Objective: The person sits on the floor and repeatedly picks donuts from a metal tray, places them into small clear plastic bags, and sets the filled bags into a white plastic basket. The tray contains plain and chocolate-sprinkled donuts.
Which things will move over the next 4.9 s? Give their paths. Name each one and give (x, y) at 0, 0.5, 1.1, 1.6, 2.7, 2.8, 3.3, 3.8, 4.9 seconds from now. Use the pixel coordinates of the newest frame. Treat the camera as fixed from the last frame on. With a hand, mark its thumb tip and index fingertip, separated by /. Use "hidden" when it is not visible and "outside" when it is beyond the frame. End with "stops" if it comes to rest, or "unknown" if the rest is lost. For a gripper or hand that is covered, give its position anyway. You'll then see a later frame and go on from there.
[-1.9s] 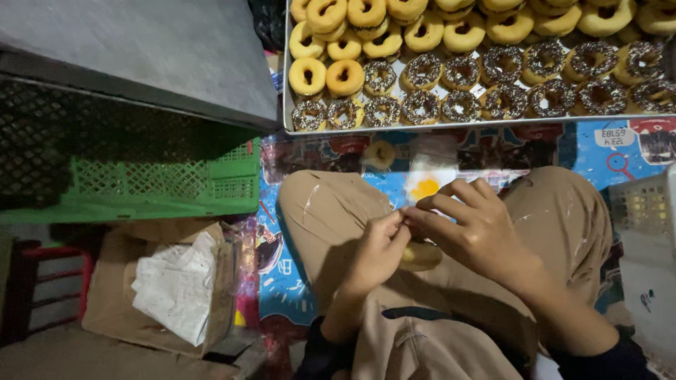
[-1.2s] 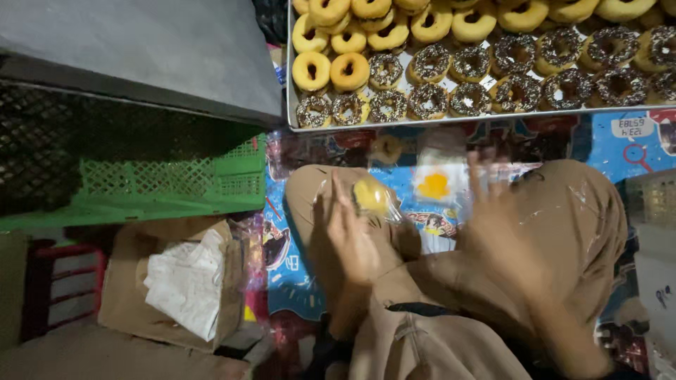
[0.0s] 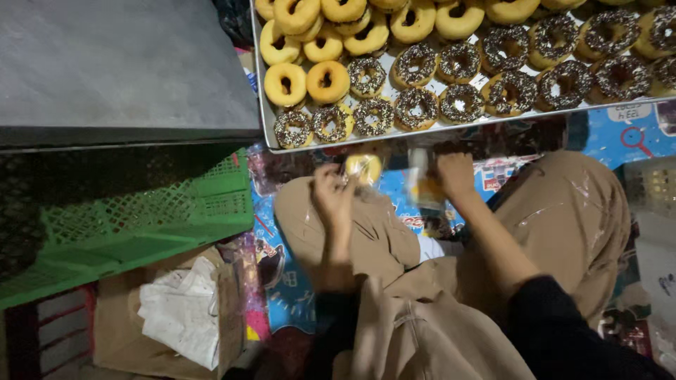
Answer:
golden donut with chocolate sprinkles: (327, 81) (327, 81) (329, 91) (360, 223) (409, 280) (406, 277) (368, 218) (373, 251) (338, 218)
clear plastic bag with yellow logo: (425, 182) (440, 186) (288, 207) (317, 202) (408, 285) (405, 282) (368, 233) (370, 248) (339, 225)
left hand: (355, 179)/(337, 176) (445, 179)/(444, 169) (256, 208)/(271, 194) (288, 209)/(300, 176) (391, 264)/(390, 257) (388, 269)/(384, 265) (341, 253)/(325, 221) (343, 219)/(342, 222) (322, 229)/(320, 233)
right hand: (427, 175)/(436, 172) (449, 199)/(442, 187) (323, 108)/(323, 82) (363, 248)/(374, 205) (409, 285)/(386, 266) (416, 285)/(393, 266) (437, 243)/(424, 190) (381, 217)/(370, 207) (364, 225)/(370, 226)

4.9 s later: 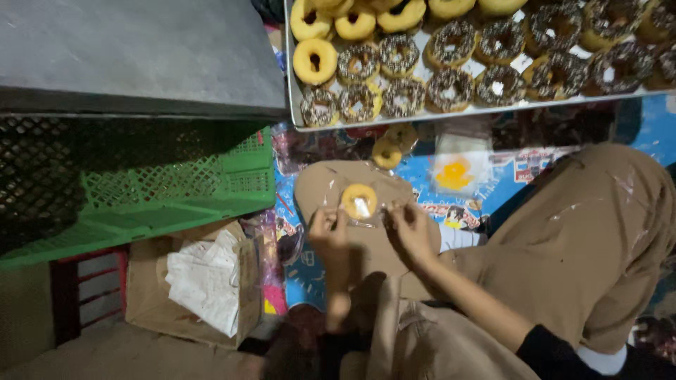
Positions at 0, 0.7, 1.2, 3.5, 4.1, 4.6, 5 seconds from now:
donut in clear plastic bag: (401, 135) (415, 137) (555, 165) hidden hidden hidden hidden
donut in clear plastic bag: (387, 153) (451, 163) (515, 172) hidden hidden hidden hidden
golden donut with chocolate sprinkles: (359, 202) (467, 174) (563, 165) hidden hidden hidden hidden
clear plastic bag with yellow logo: (361, 207) (466, 177) (563, 168) hidden hidden hidden hidden
yellow donut with chocolate sprinkles: (315, 61) (315, 61) (315, 61) (315, 61) (315, 61) (315, 61) (310, 80)
clear plastic bag with yellow logo: hidden hidden hidden (469, 165) (464, 168) (385, 164) (305, 190)
left hand: (345, 210)/(343, 213) (420, 149)/(401, 136) (554, 184)/(515, 144) (411, 196)/(406, 189) (451, 173)/(435, 163) (352, 165)/(364, 139) (273, 197)/(281, 181)
right hand: (387, 210)/(392, 210) (475, 179)/(481, 170) (571, 185)/(579, 168) outside (466, 171)/(470, 173) (397, 220)/(380, 179) (309, 94)/(318, 69)

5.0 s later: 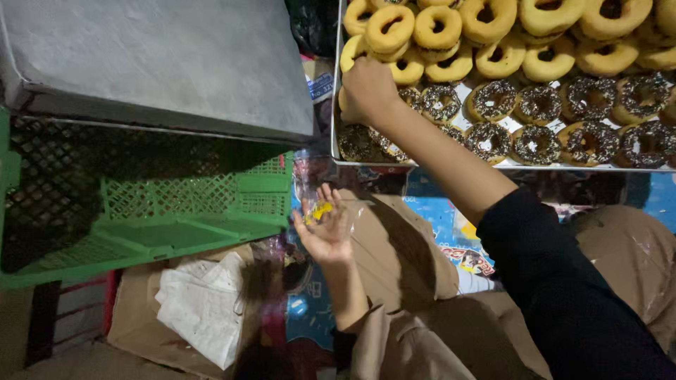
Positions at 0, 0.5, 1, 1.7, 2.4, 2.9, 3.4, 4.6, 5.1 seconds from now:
yellow donut with chocolate sprinkles: (349, 99) (426, 234) (410, 240) (507, 333) (434, 251) (435, 282) (384, 247) (436, 200) (436, 200)
clear plastic bag with yellow logo: (327, 212) (355, 214) (413, 247) (514, 336) (436, 259) (438, 275) (385, 252) (436, 198) (436, 198)
clear plastic bag with yellow logo: hidden hidden hidden hidden (506, 229) (506, 229) (506, 229) (350, 216) (310, 233)
left hand: (292, 213)/(302, 198) (324, 209)/(342, 187) (397, 233)/(400, 188) (468, 297)/(472, 287) (422, 263)/(406, 231) (425, 239)/(414, 238) (365, 253)/(360, 266) (335, 210)/(345, 203) (298, 230)/(303, 223)
right hand: (347, 115)/(361, 91) (426, 256)/(441, 206) (445, 258)/(455, 236) (496, 313)/(501, 290) (539, 274)/(536, 221) (447, 242)/(442, 232) (407, 255)/(403, 259) (446, 164)/(461, 158) (410, 227)/(395, 218)

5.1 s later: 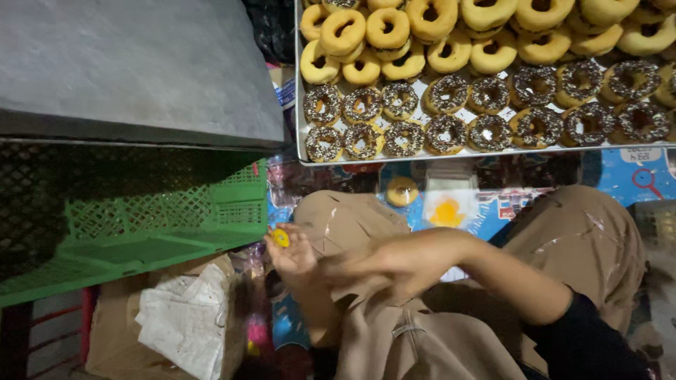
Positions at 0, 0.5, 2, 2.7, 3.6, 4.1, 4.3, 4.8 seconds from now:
chocolate-sprinkled donut: (399, 100) (398, 95) (440, 323) (405, 238) (354, 248) (395, 200) (407, 191) (399, 203)
clear plastic bag with yellow logo: (283, 241) (303, 223) (434, 310) (402, 240) (355, 242) (392, 203) (406, 194) (399, 204)
clear plastic bag with yellow logo: (448, 206) (448, 206) (448, 206) (448, 206) (448, 206) (442, 204) (442, 201) (454, 235)
left hand: (269, 239)/(274, 231) (278, 225)/(293, 210) (410, 290)/(410, 287) (372, 283)/(347, 244) (333, 225)/(329, 228) (376, 200)/(362, 197) (395, 187)/(384, 182) (466, 223)/(467, 217)
right hand: (367, 218)/(350, 210) (391, 116)/(423, 103) (449, 318)/(429, 298) (397, 262)/(402, 205) (368, 221)/(367, 229) (444, 198)/(449, 189) (450, 203)/(453, 203) (459, 235)/(451, 220)

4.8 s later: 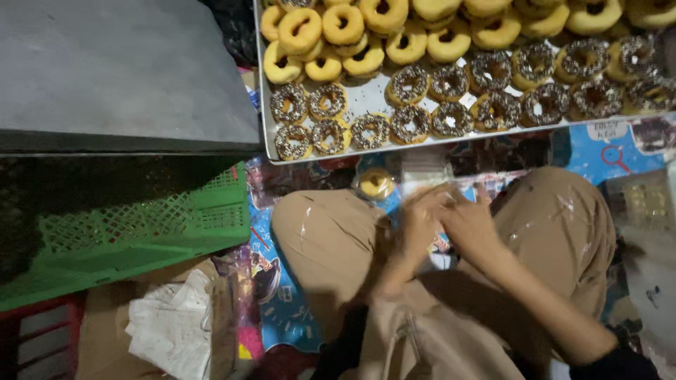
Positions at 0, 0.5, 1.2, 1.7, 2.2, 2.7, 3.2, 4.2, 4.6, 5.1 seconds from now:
chocolate-sprinkled donut: (326, 101) (326, 101) (337, 214) (373, 238) (427, 310) (348, 232) (367, 236) (377, 293) (346, 249) (365, 203)
clear plastic bag with yellow logo: (435, 209) (279, 208) (338, 216) (372, 226) (422, 281) (352, 227) (370, 231) (380, 277) (347, 237) (364, 207)
left hand: (445, 195)/(447, 191) (258, 209)/(266, 195) (296, 207)/(300, 171) (337, 233)/(324, 195) (397, 263)/(404, 240) (345, 233)/(318, 201) (347, 209)/(348, 184) (345, 251)/(345, 255) (313, 221)/(316, 220) (347, 207)/(340, 211)
right hand: (443, 210)/(434, 196) (361, 115)/(360, 97) (366, 229)/(373, 205) (391, 262)/(386, 262) (422, 268)/(399, 250) (474, 212)/(484, 161) (377, 251)/(371, 212) (379, 241)/(393, 244) (355, 206)/(356, 209) (375, 202)/(385, 193)

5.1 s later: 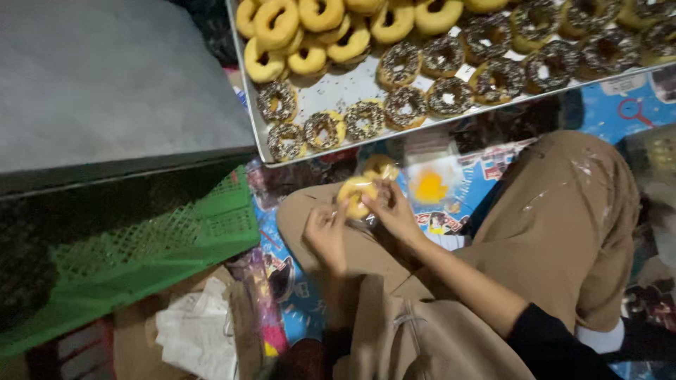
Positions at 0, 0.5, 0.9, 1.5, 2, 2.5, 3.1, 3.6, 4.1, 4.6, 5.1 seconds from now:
chocolate-sprinkled donut: (379, 169) (477, 180) (577, 192) hidden hidden hidden hidden hidden hidden hidden hidden
clear plastic bag with yellow logo: (379, 169) (477, 180) (578, 192) hidden hidden hidden hidden hidden hidden hidden hidden
chocolate-sprinkled donut: (357, 196) (380, 168) (571, 202) outside hidden hidden hidden hidden hidden hidden hidden
clear plastic bag with yellow logo: (358, 201) (381, 170) (571, 202) outside hidden hidden hidden hidden hidden hidden hidden
chocolate-sprinkled donut: (278, 102) (278, 102) (278, 102) (278, 102) (278, 102) (278, 102) (278, 102) (277, 94) (323, 189) (332, 206) (445, 235)
clear plastic bag with yellow logo: (431, 180) (431, 180) (431, 180) (431, 180) (431, 180) (430, 169) (311, 199) (279, 201) (317, 188) (336, 208) (444, 230)
left hand: (341, 203)/(335, 207) (373, 155)/(380, 162) (509, 210)/(519, 192) (404, 193)/(398, 182) (387, 215)/(376, 199) (401, 194)/(396, 182) (283, 198)/(296, 192) (250, 206)/(253, 191) (280, 187)/(278, 165) (330, 224)/(336, 160) (373, 189)/(384, 168)
right hand: (368, 194)/(377, 184) (384, 169)/(414, 150) (551, 217)/(569, 168) outside (522, 159)/(530, 139) (433, 161)/(431, 159) (342, 209)/(329, 201) (290, 108)/(284, 75) (337, 209)/(332, 175) (378, 210)/(377, 197) (437, 222)/(426, 209)

